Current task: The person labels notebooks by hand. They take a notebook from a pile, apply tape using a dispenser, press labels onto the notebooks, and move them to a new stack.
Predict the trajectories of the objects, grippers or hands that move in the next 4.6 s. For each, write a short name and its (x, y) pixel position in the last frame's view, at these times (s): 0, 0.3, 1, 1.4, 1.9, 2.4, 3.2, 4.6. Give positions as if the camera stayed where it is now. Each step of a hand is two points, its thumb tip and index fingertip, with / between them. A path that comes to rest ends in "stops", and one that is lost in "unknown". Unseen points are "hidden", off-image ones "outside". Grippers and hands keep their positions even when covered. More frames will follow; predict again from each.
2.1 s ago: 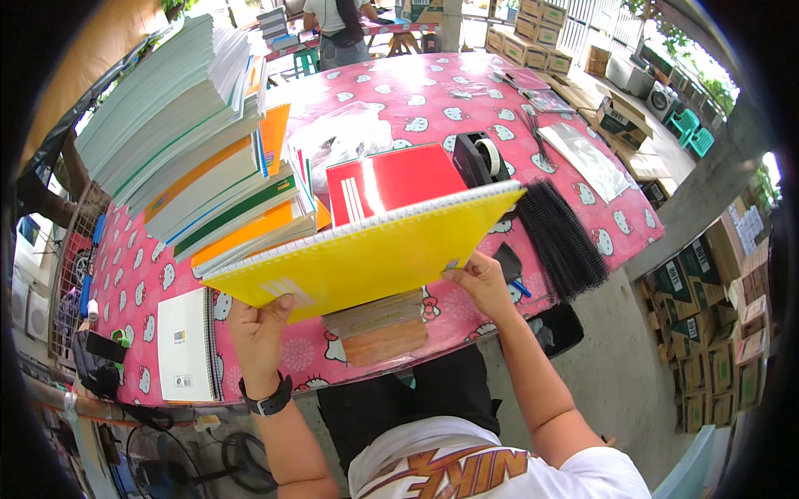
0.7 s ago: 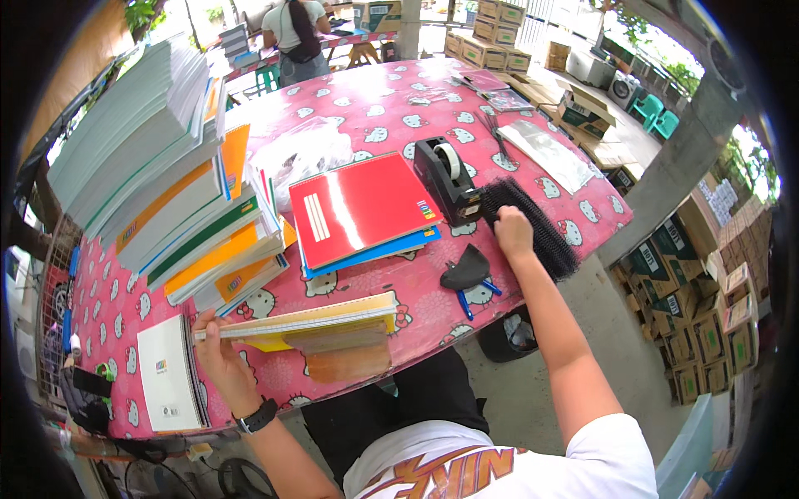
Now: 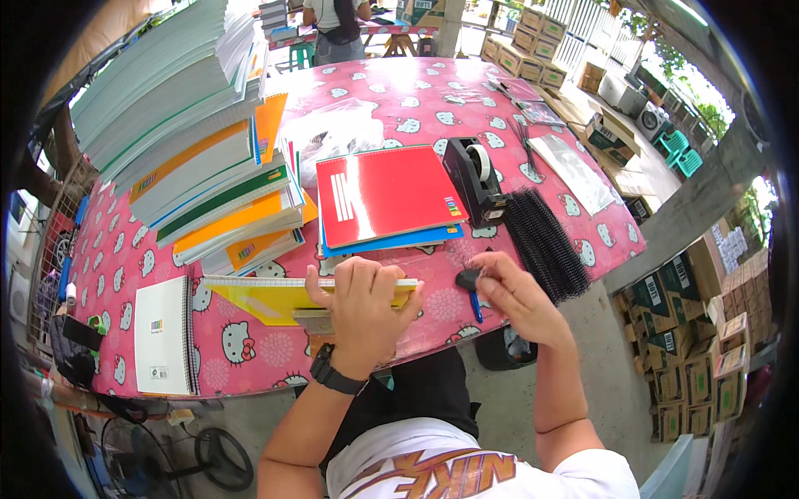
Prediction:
yellow notebook: (300, 299) (301, 297) (298, 304) (293, 311) (292, 304) (305, 307) (316, 303) (324, 298)
black rubber pad: (471, 277) (471, 277) (471, 277) (471, 277) (468, 262) (389, 288) (355, 278) (155, 317)
black spiral coil: (481, 277) (461, 288) (457, 301) (462, 327) (455, 314) (459, 315) (435, 300) (456, 314)
left hand: (415, 288)/(400, 280) (417, 295)/(409, 279) (398, 306)/(400, 298) (405, 313)/(402, 303) (415, 309)/(403, 303) (398, 316)/(380, 308) (369, 307)/(347, 294) (321, 294)/(296, 274)
right hand: (486, 283)/(477, 245) (459, 293)/(443, 265) (447, 297)/(435, 288) (468, 272)/(467, 244) (476, 279)/(465, 255) (468, 293)/(430, 287) (441, 275)/(401, 274) (378, 302)/(342, 232)

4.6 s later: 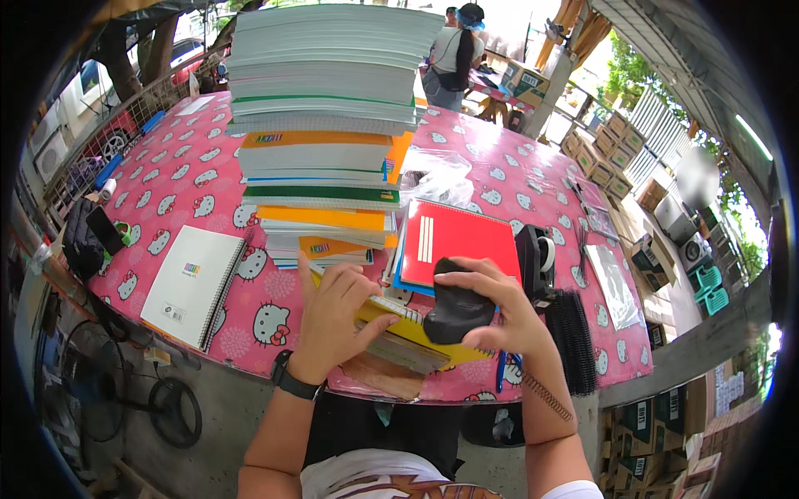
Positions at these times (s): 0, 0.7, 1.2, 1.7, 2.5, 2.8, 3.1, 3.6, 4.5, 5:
yellow notebook: (393, 322) (393, 315) (404, 327) (403, 333) (404, 332) (394, 329) (401, 337) (395, 327) (399, 332) (409, 331)
black rubber pad: (458, 303) (443, 310) (562, 300) (548, 326) (473, 314) (446, 324) (426, 308) (397, 295) (354, 288) (476, 261)
black spiral coil: (518, 372) (515, 366) (513, 363) (507, 367) (501, 364) (484, 360) (469, 357) (428, 334) (414, 331) (419, 320)
left hand: (391, 317)/(377, 291) (391, 302)/(383, 290) (414, 327)/(420, 312) (418, 335)/(428, 324) (400, 332)/(393, 315) (398, 335)/(394, 315) (396, 336)/(395, 291) (342, 296)/(320, 252) (329, 292)/(321, 264) (360, 322)/(352, 293)
right hand: (463, 343)/(446, 275) (438, 352)/(425, 306) (552, 354)/(567, 262) (559, 344)/(550, 310) (495, 324)/(449, 305) (460, 341)/(436, 318) (437, 324)/(434, 298) (426, 304)/(408, 292) (381, 289)/(368, 279) (463, 272)/(477, 248)

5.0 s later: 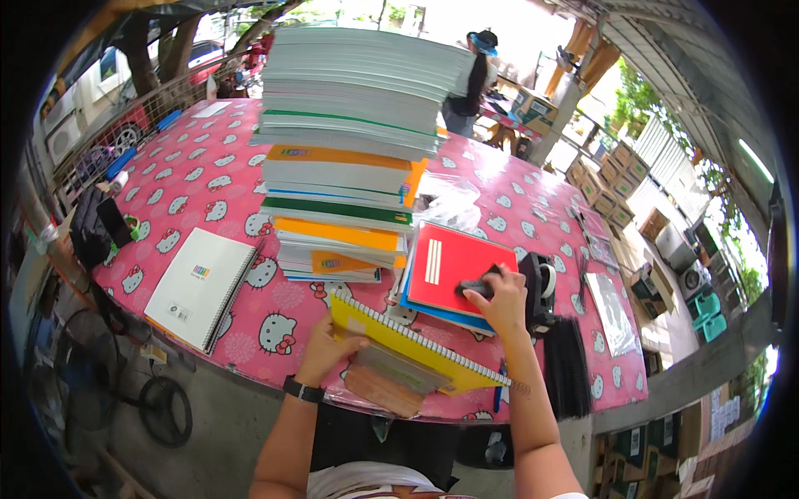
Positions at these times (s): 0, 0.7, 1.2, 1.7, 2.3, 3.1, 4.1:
yellow notebook: (412, 349) (429, 337) (425, 335) (428, 327) (436, 336) (174, 258) (196, 285)
blue-handled pliers: (499, 389) (513, 382) (393, 394) (375, 385) (513, 379) stops
wooden slotted stand: (393, 379) (421, 371) stops
black spiral coil: (422, 339) (433, 328) (429, 322) (426, 315) (442, 325) hidden (235, 280)
left hand: (365, 338)/(359, 310) (361, 340)/(351, 329) (360, 338)/(355, 319) (358, 339)/(352, 322) (393, 340)/(394, 302) (126, 281)/(129, 269) (225, 306)/(213, 282)
right hand: (466, 295)/(480, 273) (501, 392)/(512, 377) (387, 423)/(399, 372) (369, 413)/(385, 365) (492, 393)/(510, 365) (501, 381)/(518, 367) (496, 304)/(526, 276)

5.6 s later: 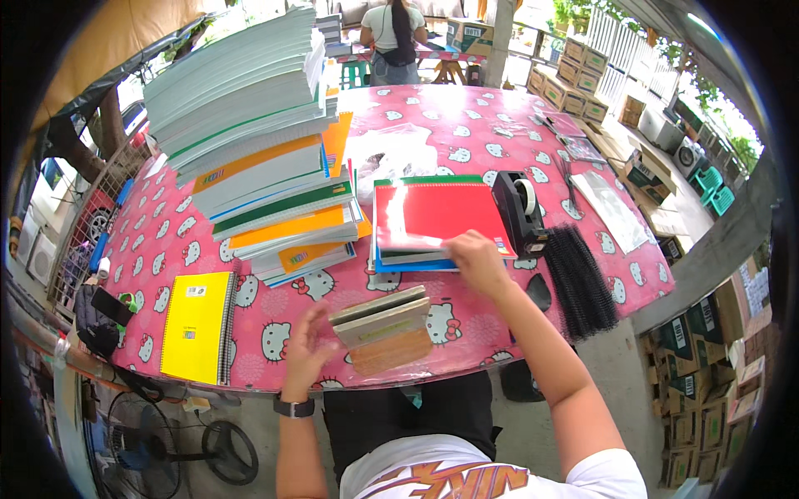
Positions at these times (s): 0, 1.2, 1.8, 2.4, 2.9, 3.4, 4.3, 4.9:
red notebook: (442, 220) (387, 274) (359, 310) (370, 314) (362, 304) (358, 303) (359, 308) (353, 313)
black spiral coil: hidden hidden (557, 256) (585, 257) (509, 302) (495, 306) (497, 319) (498, 331)
left hand: (339, 337)/(324, 304) (315, 294)/(293, 256) (284, 304)/(272, 277) (349, 319)/(291, 290) (466, 309)/(442, 299) (456, 320)/(452, 305) (447, 323)/(452, 312) (461, 327)/(457, 313)
right hand: (449, 253)/(447, 244) (438, 296)/(434, 278) (536, 274)/(535, 266) (583, 255)/(589, 248) (508, 309)/(500, 280) (491, 315)/(485, 299) (495, 319)/(483, 310) (515, 313)/(532, 283)

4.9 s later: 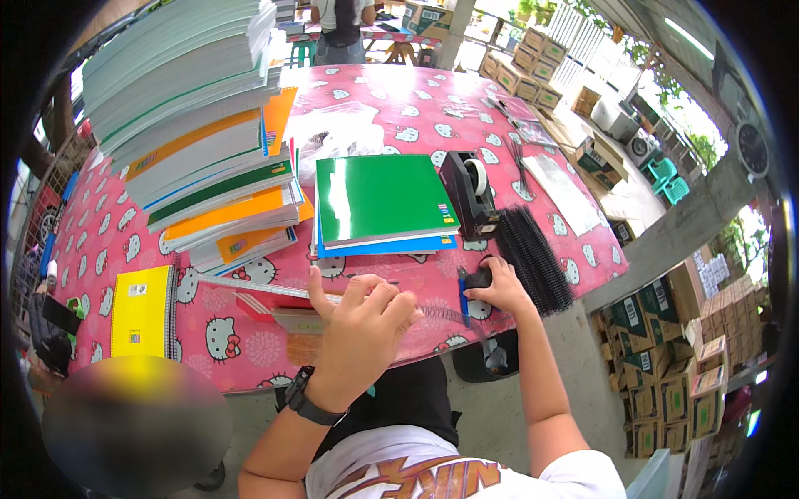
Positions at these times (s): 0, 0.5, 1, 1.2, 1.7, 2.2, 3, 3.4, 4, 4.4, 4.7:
red notebook: (297, 303) (296, 293) (304, 298) (300, 299) (314, 301) (313, 301) (306, 308) (312, 299) (316, 300) (323, 296) (323, 297)
black rubber pad: (478, 279) (446, 266) (439, 262) (419, 267) (404, 252) (382, 261) (338, 284) (328, 254) (290, 274) (275, 253) (252, 264)
black spiral coil: (456, 317) (445, 304) (447, 307) (448, 298) (439, 301) (431, 308) (401, 309) (368, 290) (361, 303) (344, 292) (336, 294)
left hand: (415, 314)/(410, 299) (422, 309)/(410, 297) (403, 314)/(384, 301) (388, 309)/(367, 297) (363, 304)/(332, 291) (354, 308)/(312, 269) (243, 291)/(228, 271) (244, 287)/(233, 276) (249, 291)/(234, 278) (234, 283)/(214, 260) (234, 282)/(219, 257)
right hand: (468, 295)/(485, 264) (477, 272)/(436, 253) (460, 270)/(414, 278) (427, 280)/(412, 268) (407, 269)/(390, 254) (385, 273)/(367, 259) (347, 283)/(328, 269) (330, 274)/(327, 254) (317, 265)/(303, 262) (285, 254)/(282, 254) (276, 248)/(276, 257)

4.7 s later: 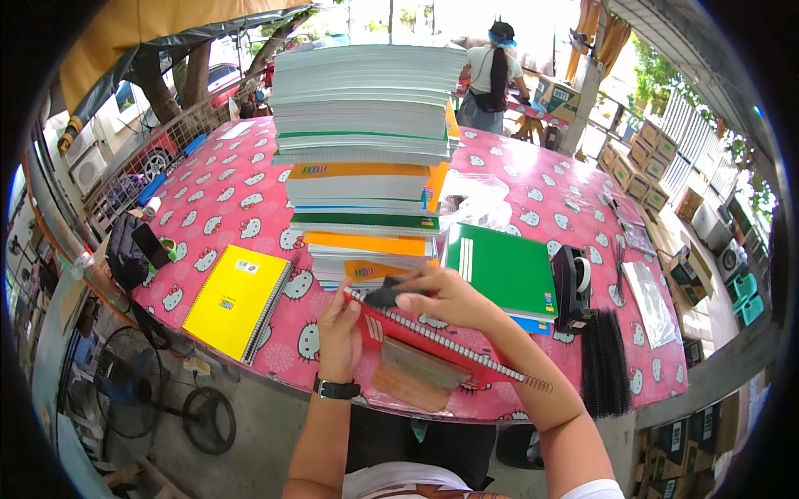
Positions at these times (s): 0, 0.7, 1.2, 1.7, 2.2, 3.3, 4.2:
red notebook: (427, 343) (434, 340) (468, 337) (474, 341) (473, 336) (234, 320) (237, 303)
black rubber pad: (387, 296) (520, 280) stops
blue-handled pliers: (547, 379) (547, 379) (551, 380) (424, 397) (417, 394) (542, 368) (538, 378)
wooden slotted stand: (418, 375) (418, 375) (454, 367) stops
black spiral coil: (447, 344) (443, 322) (465, 326) (465, 324) (459, 318) (186, 241) (275, 292)
left hand: (357, 303)/(347, 276) (382, 335)/(371, 323) (393, 351)/(381, 338) (392, 346)/(385, 326) (388, 346)/(384, 326) (177, 305)/(170, 286) (262, 317)/(255, 303)
right hand: (413, 291)/(404, 297) (521, 323)/(540, 297) (543, 393)/(559, 375) (418, 426)/(430, 378) (405, 419)/(426, 370) (532, 381)/(555, 363) (549, 312)/(570, 289)

